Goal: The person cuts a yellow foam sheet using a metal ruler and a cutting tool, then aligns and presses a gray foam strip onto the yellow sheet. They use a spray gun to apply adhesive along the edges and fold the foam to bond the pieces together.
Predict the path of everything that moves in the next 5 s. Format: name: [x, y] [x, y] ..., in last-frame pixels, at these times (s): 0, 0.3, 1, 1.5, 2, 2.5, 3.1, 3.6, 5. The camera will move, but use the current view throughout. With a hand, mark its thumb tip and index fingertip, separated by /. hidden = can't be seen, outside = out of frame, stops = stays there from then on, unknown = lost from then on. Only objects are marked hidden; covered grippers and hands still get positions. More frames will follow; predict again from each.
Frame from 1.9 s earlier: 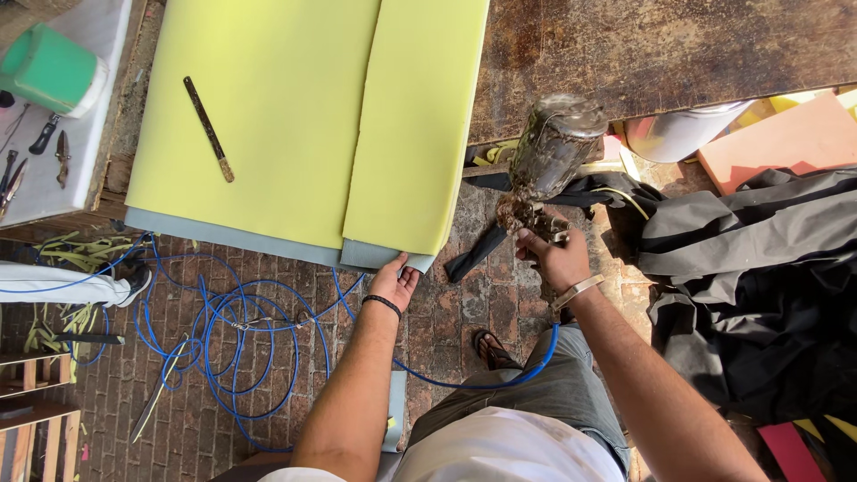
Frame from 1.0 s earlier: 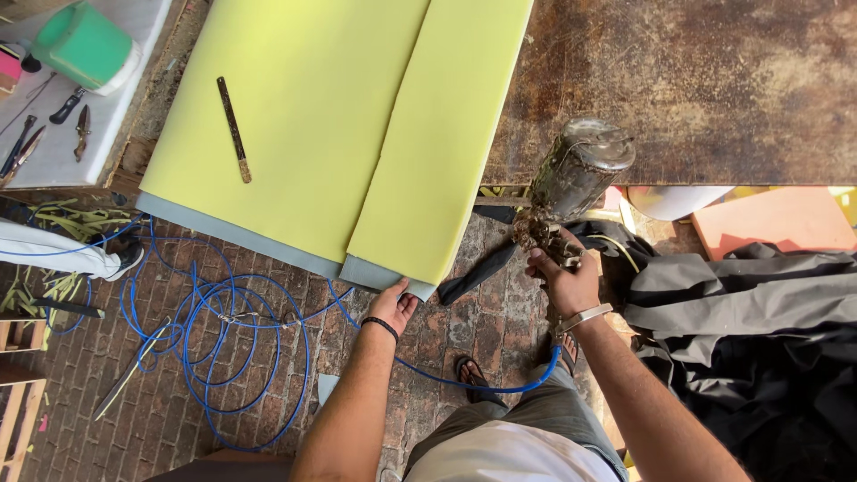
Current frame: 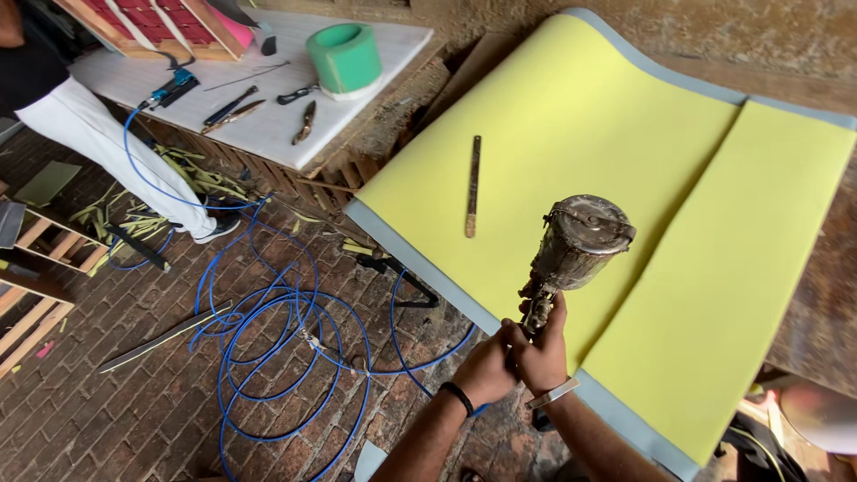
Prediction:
metal spray gun: [565, 268] [400, 207] [334, 111] [358, 118] [360, 98] stops
yellow foam sheet with gray backing: [616, 228] [616, 228] [616, 228] [616, 228] [616, 228] [616, 228] [555, 207] [562, 212] [521, 199]
left hand: [522, 362]/[522, 335] [399, 277]/[402, 271] [348, 156]/[344, 165] [369, 160]/[365, 168] [363, 164]/[346, 153] [503, 240]/[511, 229] [627, 292]/[607, 265] [678, 277]/[657, 275] [433, 184]/[428, 163]
right hand: [510, 324]/[553, 290] [395, 282]/[426, 238] [405, 203]/[413, 198] [399, 208]/[407, 207] [460, 255]/[471, 257] [579, 355]/[586, 360] [584, 361]/[594, 365] [596, 346]/[622, 352] [458, 247]/[483, 227]

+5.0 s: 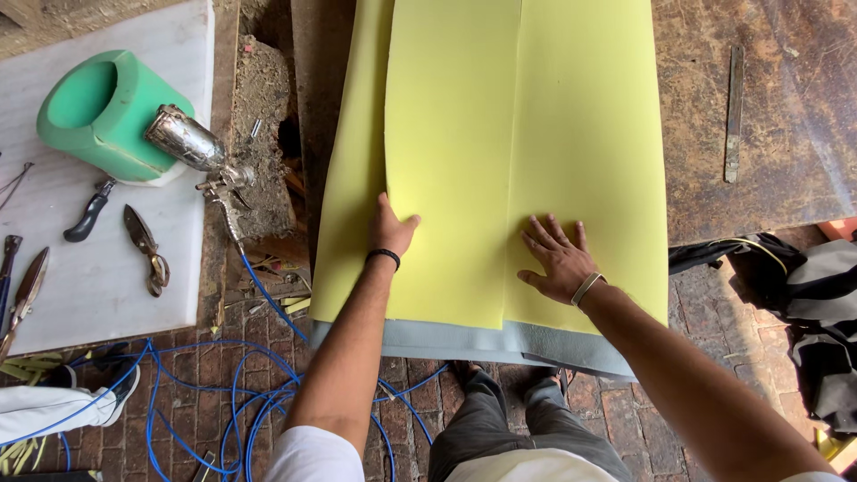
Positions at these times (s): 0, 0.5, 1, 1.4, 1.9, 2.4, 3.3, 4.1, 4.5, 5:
yellow foam sheet with gray backing: [495, 154] [505, 122] [511, 121] [509, 122] [518, 85] [526, 85] [525, 103] [511, 126] [513, 139] [523, 131]
left hand: [416, 215]/[386, 191] [525, 173]/[505, 135] [551, 190]/[521, 152] [533, 77]/[511, 52] [555, 37]/[528, 9] [569, 4]/outside [556, 10]/outside [532, 135]/[515, 105] [517, 167]/[510, 134] [528, 220]/[518, 193]
right hand: [520, 276]/[525, 231] [559, 233]/[555, 186] [545, 136]/[549, 93] [558, 90]/[565, 47] [549, 10]/outside outside [546, 19]/outside [513, 104]/[547, 67] [514, 174]/[546, 136] [535, 258]/[560, 212]

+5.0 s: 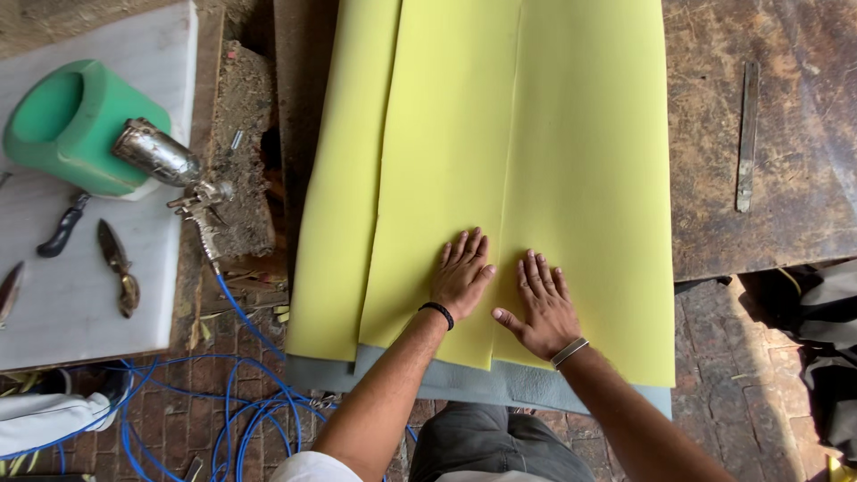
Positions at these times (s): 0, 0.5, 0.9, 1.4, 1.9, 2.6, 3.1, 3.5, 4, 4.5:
yellow foam sheet with gray backing: [489, 167] [487, 165] [483, 178] [475, 145] [463, 155] [475, 173] [831, 65] outside [624, 101] [632, 117]
left hand: [488, 267]/[480, 235] [510, 315]/[493, 269] [502, 392]/[483, 331] [454, 389]/[419, 357] [389, 295]/[363, 285] [419, 210]/[404, 204] [751, 76]/[688, 59] outside [390, 164]/[370, 154] [381, 198]/[371, 193]
right hand: [490, 311]/[520, 260] [496, 337]/[513, 287] [512, 391]/[519, 335] [585, 381]/[648, 338] [659, 319]/[660, 317] [662, 242]/[643, 250] outside unknown

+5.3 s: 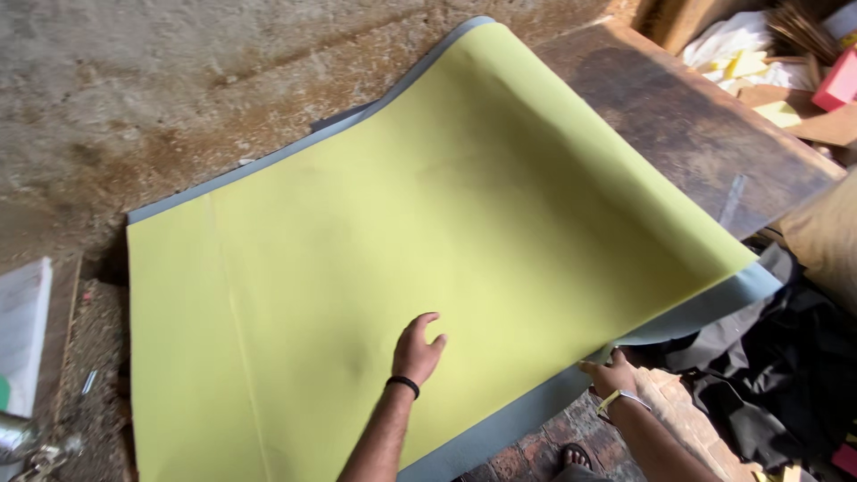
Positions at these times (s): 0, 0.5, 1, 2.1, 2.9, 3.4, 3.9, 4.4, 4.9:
yellow foam sheet with gray backing: [415, 261] [409, 252] [388, 296] stops
steel ruler blade with taped end: [732, 204] [732, 204] [730, 235] outside outside outside stops
left hand: [439, 338]/[430, 317] [549, 355]/[536, 334] [550, 413]/[532, 385] outside outside outside [284, 443]/[273, 413] [475, 367]/[465, 344] [568, 308]/[561, 288]
right hand: [587, 361]/[609, 353] [740, 314]/[733, 318] [687, 286]/[687, 291] outside outside outside outside [636, 427]/[629, 424] [712, 375]/[705, 375]

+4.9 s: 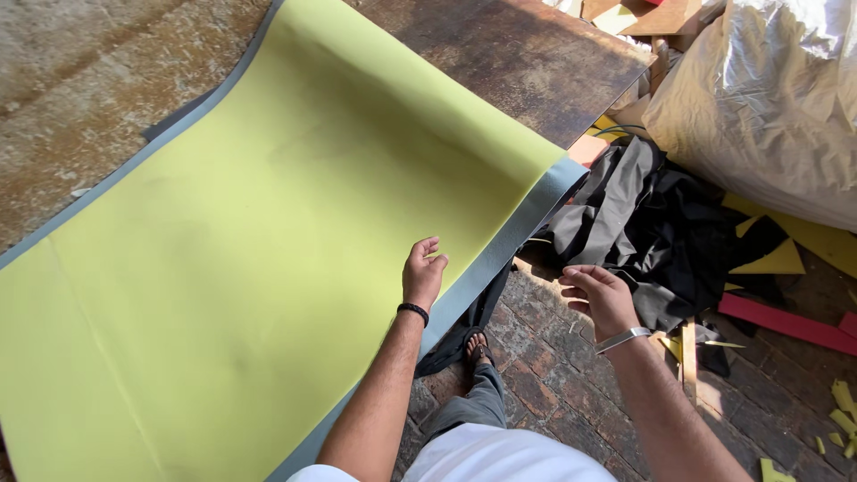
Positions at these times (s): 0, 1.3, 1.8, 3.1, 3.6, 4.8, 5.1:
yellow foam sheet with gray backing: [261, 254] [325, 242] [283, 308] [264, 300] [249, 320] [227, 312] [242, 299]
dark steel ruler blade with taped end: hidden hidden hidden [403, 219] [400, 235] [386, 271] [429, 147]
left hand: [443, 256]/[434, 240] [433, 187]/[390, 205] [346, 301]/[340, 304] [416, 351]/[398, 304] [419, 352]/[401, 307] [325, 350]/[313, 310] [376, 350]/[322, 326]
right hand: [572, 272]/[567, 273] [459, 212]/[426, 189] [445, 225]/[439, 216] [422, 278]/[419, 267] [423, 271]/[417, 260] [393, 313]/[394, 318] [419, 222]/[421, 216]

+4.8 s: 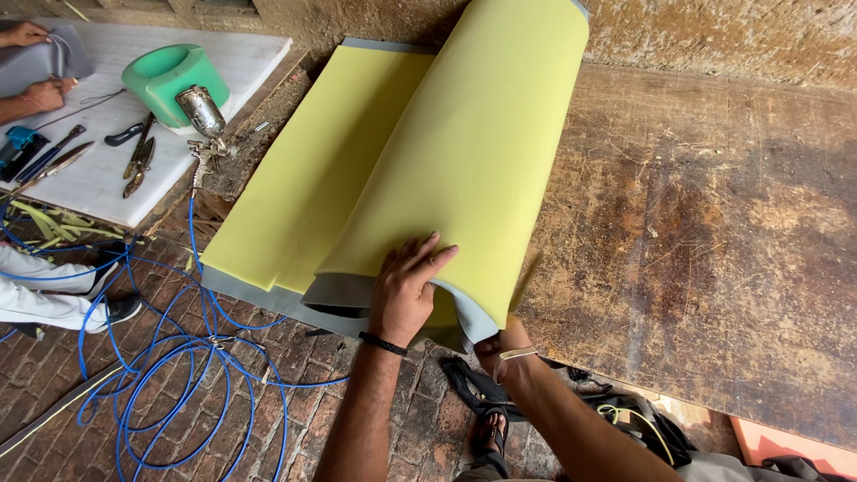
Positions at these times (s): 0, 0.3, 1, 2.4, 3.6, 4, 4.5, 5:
yellow foam sheet with gray backing: [415, 181] [430, 184] [559, 207] [670, 257] [642, 251] [553, 209] stops
dark steel ruler blade with taped end: [525, 284] [691, 257] hidden hidden outside [733, 301] [506, 288] [400, 258]
left hand: [426, 277]/[451, 248] [450, 317]/[443, 261] [627, 401]/[642, 355] [603, 417]/[616, 370] [569, 398]/[570, 371] [524, 412]/[527, 381] [365, 416]/[355, 394] [276, 388]/[280, 377]
right hand: [491, 312]/[486, 315] [594, 292]/[602, 291] outside outside outside [697, 357]/[690, 351] [505, 350]/[501, 342] [393, 313]/[404, 305]

